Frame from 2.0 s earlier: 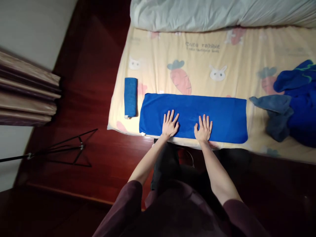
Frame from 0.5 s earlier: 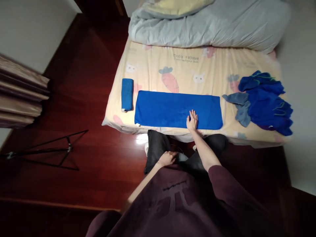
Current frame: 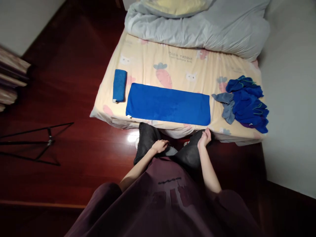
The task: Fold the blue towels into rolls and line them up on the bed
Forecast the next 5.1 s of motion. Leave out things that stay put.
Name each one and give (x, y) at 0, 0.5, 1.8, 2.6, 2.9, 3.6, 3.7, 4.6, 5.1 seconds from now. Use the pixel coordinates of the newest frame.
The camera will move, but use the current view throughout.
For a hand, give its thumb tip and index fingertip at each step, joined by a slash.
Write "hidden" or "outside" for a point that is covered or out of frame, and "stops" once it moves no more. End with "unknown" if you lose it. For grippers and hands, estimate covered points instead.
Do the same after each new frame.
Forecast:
bright blue towel: (169, 105) (169, 105) (169, 105) (169, 103) (168, 102) (169, 99) (169, 98) (175, 76) (187, 106)
left hand: (167, 145)/(169, 144) (167, 137)/(169, 135) (170, 122)/(171, 124) (168, 125)/(172, 126) (169, 124)/(172, 125) (169, 122)/(171, 126) (169, 121)/(170, 126) (78, 42)/(97, 43) (128, 65)/(129, 55)
right hand: (204, 131)/(205, 126) (178, 133)/(176, 133) (172, 95)/(170, 92) (173, 92)/(174, 89) (172, 90)/(172, 88) (175, 82)/(177, 85) (177, 79)/(178, 82) (242, 42)/(258, 17) (246, 102)/(258, 92)

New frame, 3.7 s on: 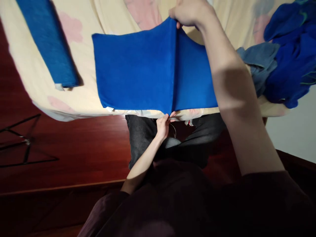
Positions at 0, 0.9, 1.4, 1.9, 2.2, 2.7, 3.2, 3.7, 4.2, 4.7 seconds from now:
bright blue towel: (163, 70) hidden hidden hidden (228, 175) outside (157, 67) (156, 65) (160, 83) (159, 81)

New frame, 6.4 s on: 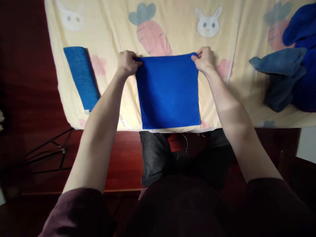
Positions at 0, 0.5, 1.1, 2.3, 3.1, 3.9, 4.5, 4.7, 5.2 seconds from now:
left hand: (142, 63)/(136, 60) (160, 68)/(154, 60) (164, 125)/(161, 112) (140, 149)/(137, 138) (150, 122)/(147, 120) (145, 129)/(146, 128) (145, 130)/(144, 122) (148, 129)/(146, 121) (148, 119)/(145, 118)
right hand: (193, 51)/(194, 56) (173, 66)/(177, 53) (184, 127)/(186, 115) (216, 146)/(211, 144) (196, 125)/(197, 121) (196, 125)/(197, 125) (197, 129)/(198, 121) (197, 123)/(199, 119) (197, 115)/(199, 114)

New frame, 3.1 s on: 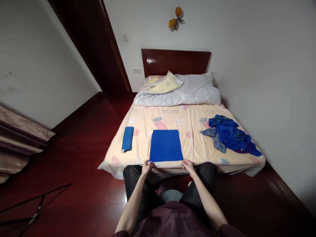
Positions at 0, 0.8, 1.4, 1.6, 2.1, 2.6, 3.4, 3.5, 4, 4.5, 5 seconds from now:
right hand: (181, 161)/(182, 160) (181, 160)/(183, 163) (181, 160)/(182, 158) (180, 157)/(182, 157) (181, 154)/(182, 155) (182, 155)/(183, 156) (180, 155)/(182, 158) (180, 155)/(182, 159) (181, 156)/(183, 159) (182, 154)/(183, 156) (182, 155)/(182, 152)

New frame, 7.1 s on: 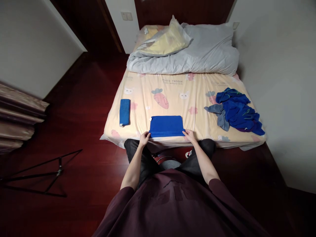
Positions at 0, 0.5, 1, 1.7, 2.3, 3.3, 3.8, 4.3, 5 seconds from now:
left hand: (151, 133)/(150, 133) (151, 133)/(150, 134) (151, 134)/(149, 134) (153, 139)/(156, 133) (151, 135)/(155, 130) (154, 128)/(154, 125) (152, 132)/(151, 131) stops
right hand: (182, 131)/(184, 133) (181, 131)/(183, 133) (182, 131)/(185, 134) (181, 136)/(178, 131) (182, 134)/(178, 129) (179, 128)/(179, 128) (181, 132)/(181, 131) unknown

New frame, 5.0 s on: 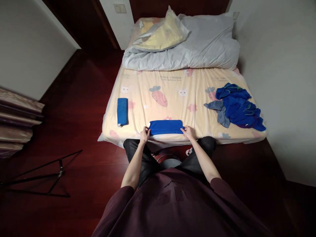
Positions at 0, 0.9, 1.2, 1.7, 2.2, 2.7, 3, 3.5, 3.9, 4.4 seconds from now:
left hand: (150, 129)/(148, 130) (153, 135)/(155, 129) (151, 133)/(155, 127) (151, 131)/(151, 127) (150, 128)/(149, 127) (150, 128)/(149, 127) (150, 128)/(150, 126) (156, 133)/(156, 125) (160, 132)/(159, 132) unknown
right hand: (181, 129)/(182, 129) (180, 133)/(177, 128) (181, 130)/(176, 125) (181, 129)/(179, 126) (180, 126)/(180, 125) (179, 125)/(180, 125) (180, 126)/(180, 124) (174, 130)/(172, 125) (178, 129)/(175, 124) (178, 129)/(175, 125)

